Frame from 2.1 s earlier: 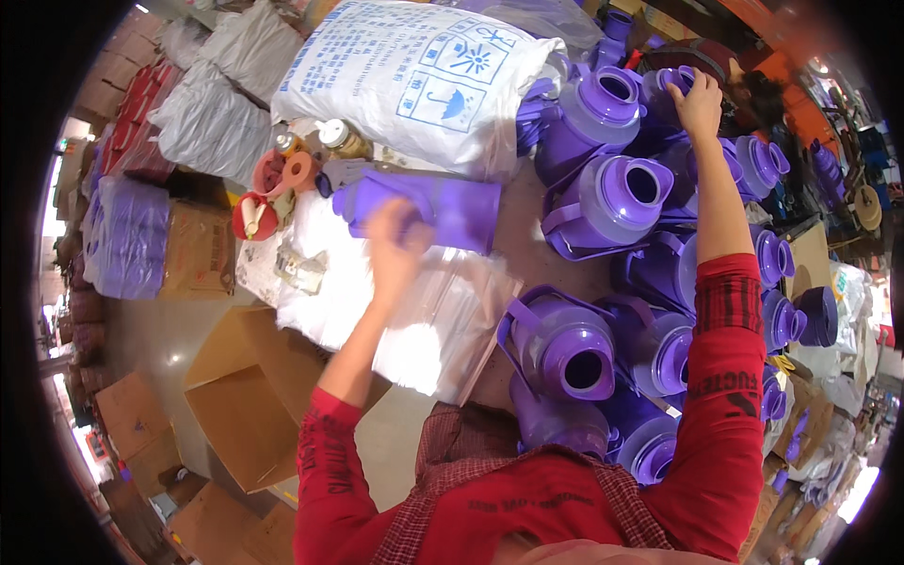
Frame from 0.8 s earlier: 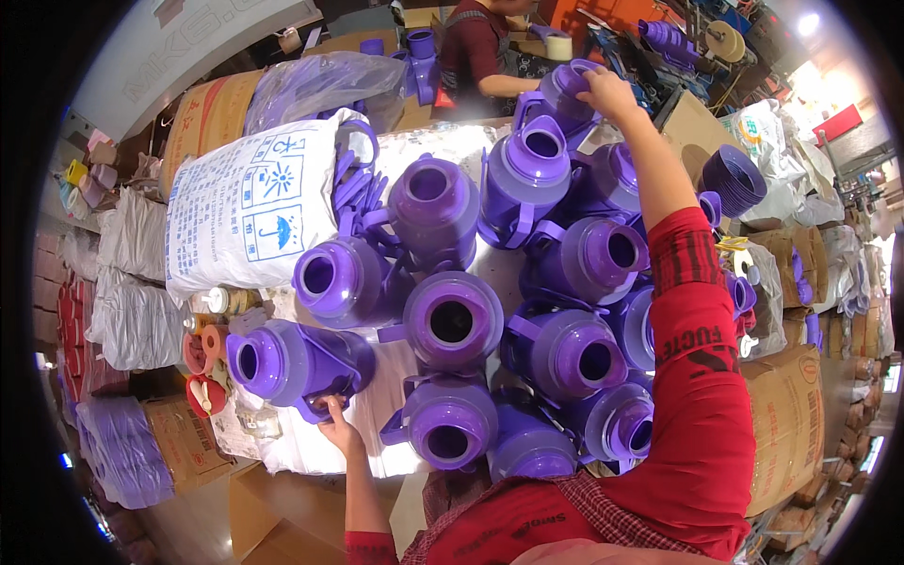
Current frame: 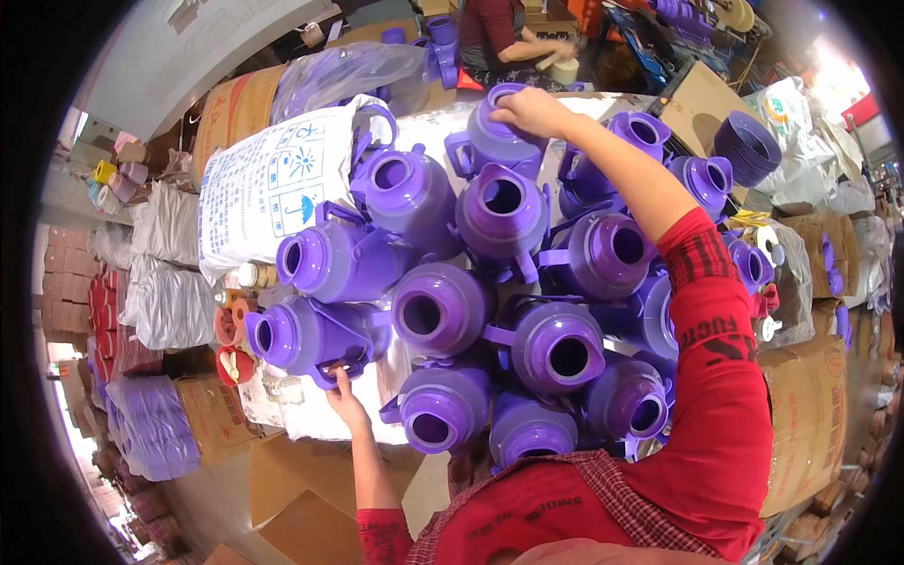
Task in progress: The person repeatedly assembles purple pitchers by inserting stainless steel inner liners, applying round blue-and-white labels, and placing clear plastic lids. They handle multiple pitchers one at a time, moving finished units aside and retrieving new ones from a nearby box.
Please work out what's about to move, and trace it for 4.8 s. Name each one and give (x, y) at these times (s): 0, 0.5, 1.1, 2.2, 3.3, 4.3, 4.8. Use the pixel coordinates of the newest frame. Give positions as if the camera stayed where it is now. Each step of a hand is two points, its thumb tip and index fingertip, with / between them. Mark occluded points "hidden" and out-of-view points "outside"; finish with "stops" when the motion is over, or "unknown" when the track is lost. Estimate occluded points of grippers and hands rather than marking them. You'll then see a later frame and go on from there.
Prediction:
purple pitcher: (318, 336) (323, 349) (375, 404) stops
purple pitcher: (504, 134) (523, 132) (523, 132) hidden hidden hidden hidden
open cardboard box: (318, 501) (318, 501) (318, 501) (364, 534) (462, 541) stops
purple pitcher: hidden (694, 397) (694, 397) (691, 362) (538, 469) (555, 473) (555, 476)
strip of oval labels: hidden hidden (660, 232) (660, 232) (659, 379) (661, 427) (661, 426)
oval blue and silver label: hidden hidden hidden hidden (631, 401) (646, 441) (647, 440)
left hand: (338, 370)/(339, 364) (351, 359)/(342, 349) (436, 438)/(437, 425) (371, 511)/(361, 514) (513, 443)/(503, 420) (571, 465)/(573, 459) (571, 467)/(574, 461)
right hand: (492, 117)/(503, 114) (766, 308)/(770, 274) (556, 466)/(579, 452) (691, 388)/(710, 367) (636, 400)/(645, 394) (651, 436)/(656, 437) (651, 437)/(654, 437)

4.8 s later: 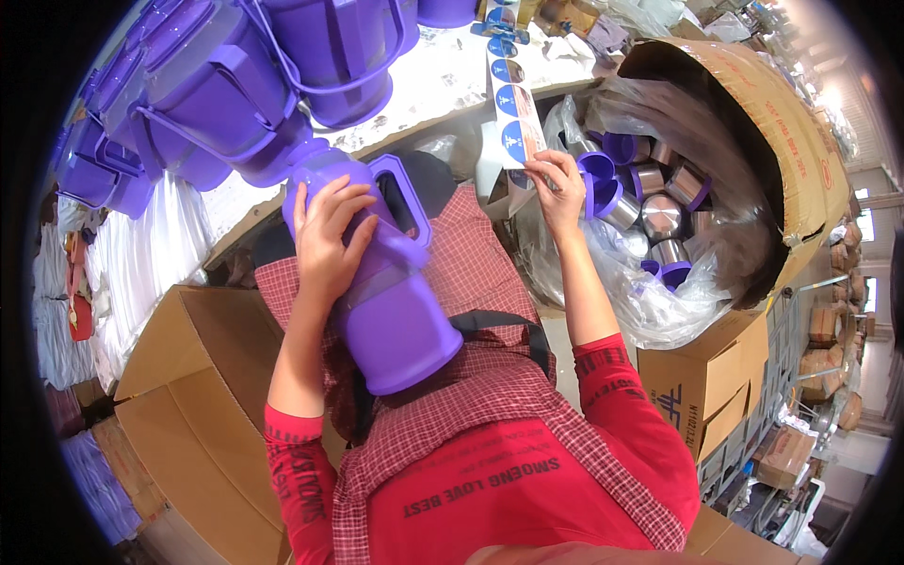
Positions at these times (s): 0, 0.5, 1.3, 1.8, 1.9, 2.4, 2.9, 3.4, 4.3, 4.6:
purple pitcher: (370, 268) (364, 269) (354, 267) (354, 267) (354, 267) (354, 267) (360, 270) (381, 261) (376, 272) (362, 304)
strip of oval labels: (513, 113) (476, 88) stops
oval blue and silver label: (523, 175) (538, 277) (405, 332) (395, 334) (395, 333) (398, 332) (373, 338) hidden hidden hidden
steel cap with purple rim: hidden hidden hidden hidden hidden hidden hidden (519, 75) (341, 137) (323, 161)
left hand: (373, 220)/(369, 202) (319, 293)/(307, 276) (396, 357)/(357, 320) (386, 345)/(340, 322) (386, 345)/(340, 322) (385, 348)/(346, 325) (298, 147)/(289, 154) (300, 144)/(319, 135) (321, 157)/(305, 108) (301, 180)/(277, 117)
right hand: (530, 174)/(531, 164) (551, 287)/(566, 275) (430, 319)/(439, 282) (416, 317)/(424, 279) (416, 315)/(425, 279) (421, 308)/(424, 272) (534, 219)/(540, 183) (551, 75)/(534, 64) (363, 100)/(347, 88) (345, 126)/(329, 99)

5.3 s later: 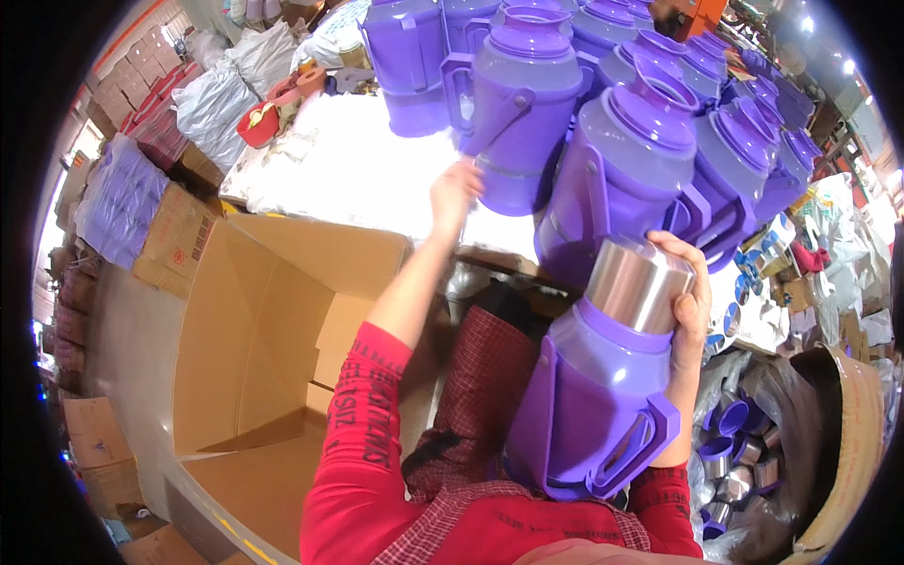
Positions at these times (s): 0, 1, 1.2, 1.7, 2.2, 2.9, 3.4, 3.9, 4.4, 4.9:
purple pitcher: (590, 395) (555, 439) (555, 439) (555, 439) (555, 439) (555, 439) (521, 425) (279, 310) (403, 328) hidden
purple pitcher: (614, 177) (614, 177) (614, 177) (614, 177) (614, 177) (614, 177) (614, 177) (614, 177) (614, 177) (590, 273)
steel cap with purple rim: (636, 290) (533, 290) (533, 290) (533, 290) (533, 290) (533, 290) (530, 258) (181, 388) (404, 318) hidden
clear plastic bag: (449, 212) (450, 171) (487, 172) (538, 192) (556, 268) (538, 349) (508, 402) (292, 301) (404, 331) hidden
left hand: (474, 171)/(482, 176) (481, 226)/(494, 232) (488, 225)/(503, 225) (467, 200)/(489, 194) (497, 356)/(495, 331) (460, 476)/(459, 470) (531, 304)/(534, 246) (257, 386)/(257, 372) (395, 349)/(395, 350) (374, 265)/(387, 261)
right hand: (683, 298)/(662, 243) (537, 247)/(532, 228) (584, 222)/(574, 218) (605, 233)/(596, 224) (595, 405)/(602, 389) (590, 442)/(592, 437) (565, 505)/(545, 494) (473, 334)/(438, 296) (683, 276)/(713, 256) (663, 306)/(651, 281)

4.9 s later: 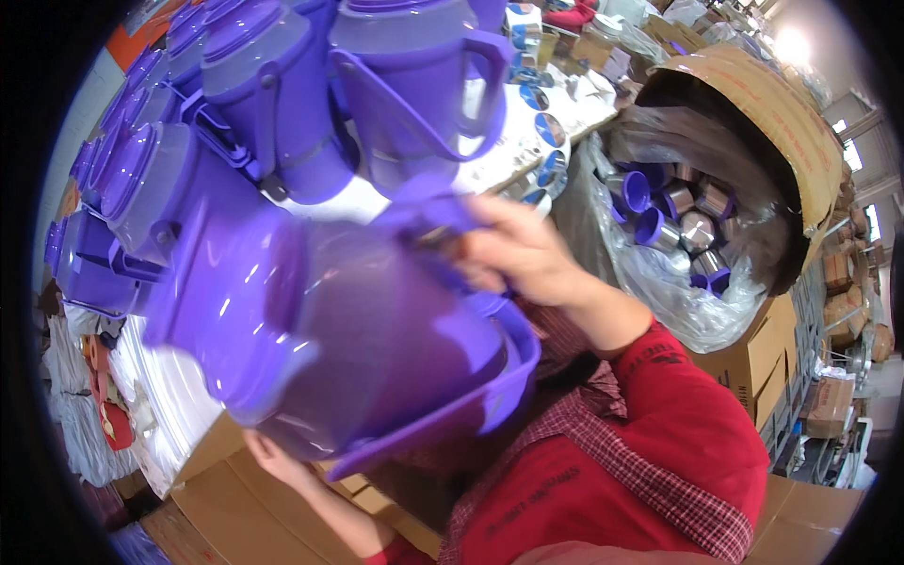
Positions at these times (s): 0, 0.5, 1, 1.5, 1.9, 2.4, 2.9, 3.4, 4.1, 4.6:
purple pitcher: (346, 325) (420, 365) (454, 359) (454, 359) (454, 359) (454, 359) (454, 359) (459, 342) (486, 376) (460, 359)
strip of oval labels: (548, 141) (528, 158) (542, 129) (551, 146) (547, 154) stops
oval blue and silver label: hidden (525, 213) (539, 163) (577, 191) (533, 422) (512, 406) (509, 417) hidden hidden hidden
steel cap with purple rim: hidden hidden hidden hidden hidden hidden hidden hidden (397, 260) (363, 271)
left hand: (268, 430)/(271, 412) (303, 274)/(302, 261) (553, 166)/(548, 155) (578, 188)/(567, 159) (517, 451)/(483, 405) (498, 431)/(447, 401) (408, 408)/(366, 393) (326, 257)/(333, 247) (355, 296)/(314, 218) (256, 279)/(259, 262)
right hand: (451, 246)/(420, 227) (537, 210)/(542, 200) (574, 160)/(580, 152) (587, 209)/(594, 207) (562, 403)/(568, 398) (536, 388)/(544, 383) (534, 400)/(535, 363) (628, 179)/(627, 163) (446, 262)/(376, 172) (370, 288)/(342, 218)

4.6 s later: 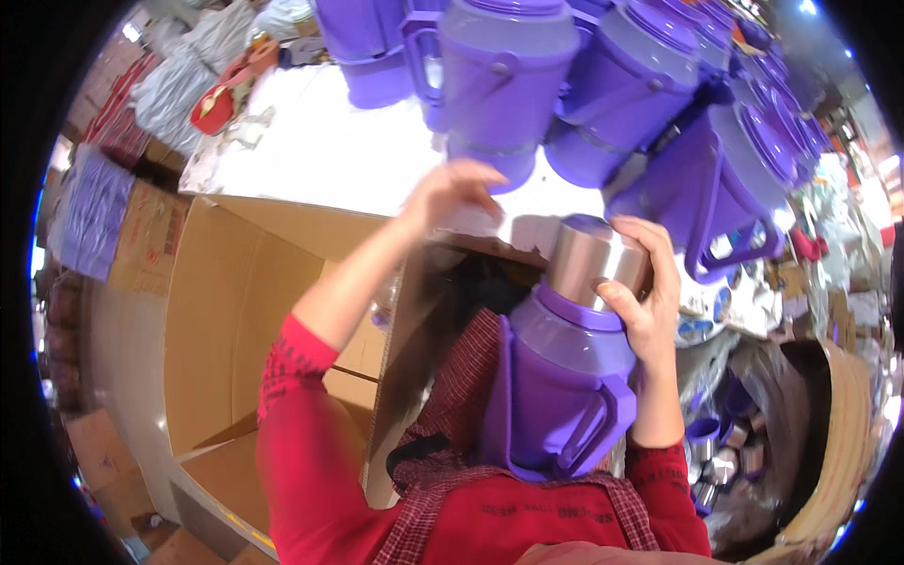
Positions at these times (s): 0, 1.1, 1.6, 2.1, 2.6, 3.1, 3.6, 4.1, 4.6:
purple pitcher: (562, 381) (546, 382) (546, 382) (546, 382) (517, 353) (326, 301) (350, 295) stops
purple pitcher: (706, 184) (706, 184) (706, 184) (706, 184) (706, 184) (706, 184) (706, 184) (656, 304) (496, 352)
steel cap with purple rim: (596, 268) (616, 273) (616, 273) (616, 273) (314, 391) (199, 424) (335, 285) hidden hidden
clear plastic bag: hidden (475, 182) (589, 254) (579, 315) (517, 351) (344, 289) stops
left hand: (490, 170)/(495, 161) (538, 214)/(549, 219) (463, 312)/(464, 327) (471, 409)/(473, 405) (594, 326)/(596, 271) (289, 398)/(277, 385) (365, 317)/(357, 325) (354, 272)/(358, 261) (508, 211)/(527, 220)
right hand: (599, 285)/(621, 225) (643, 265)/(626, 265) (610, 409)/(610, 402) (612, 415)/(617, 402) (517, 505)/(505, 482) (587, 337)/(614, 299) (767, 277)/(782, 267) (732, 314)/(715, 319) (695, 323)/(711, 318)

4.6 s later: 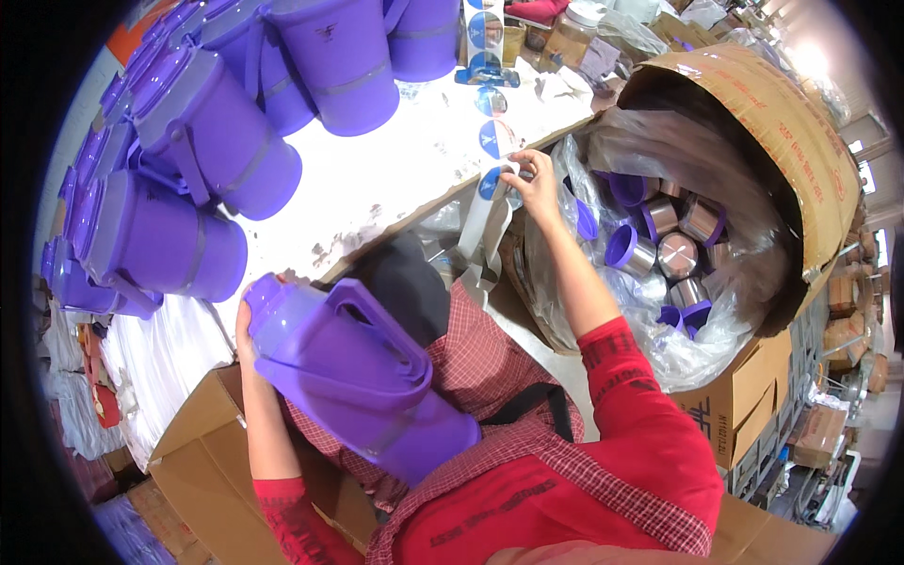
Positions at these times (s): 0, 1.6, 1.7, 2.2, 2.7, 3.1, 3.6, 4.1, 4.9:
purple pitcher: (360, 379) (380, 383) (380, 383) (369, 396) (372, 383) (381, 375) (359, 365) (359, 365) (361, 384)
strip of oval labels: (493, 158) (506, 140) stops
oval blue and silver label: (496, 182) (422, 451) (422, 448) hidden hidden hidden hidden hidden hidden
steel cap with purple rim: hidden hidden hidden hidden (627, 246) (377, 185) (246, 259) (287, 198) (270, 297)
left hand: (237, 303)/(264, 283) (401, 458)/(366, 425) (403, 454)/(369, 420) (297, 349)/(261, 329) (250, 298)/(274, 268) (239, 266)/(282, 233) (253, 283)/(267, 250) (274, 261)/(273, 240) (235, 318)/(247, 254)
right hand: (506, 177)/(517, 157) (446, 440)/(449, 416) (444, 438)/(448, 413) (441, 482)/(400, 463) (619, 234)/(643, 219) (433, 168)/(399, 150) (286, 250)/(272, 191) (310, 203)/(312, 169) (263, 233)/(249, 251)

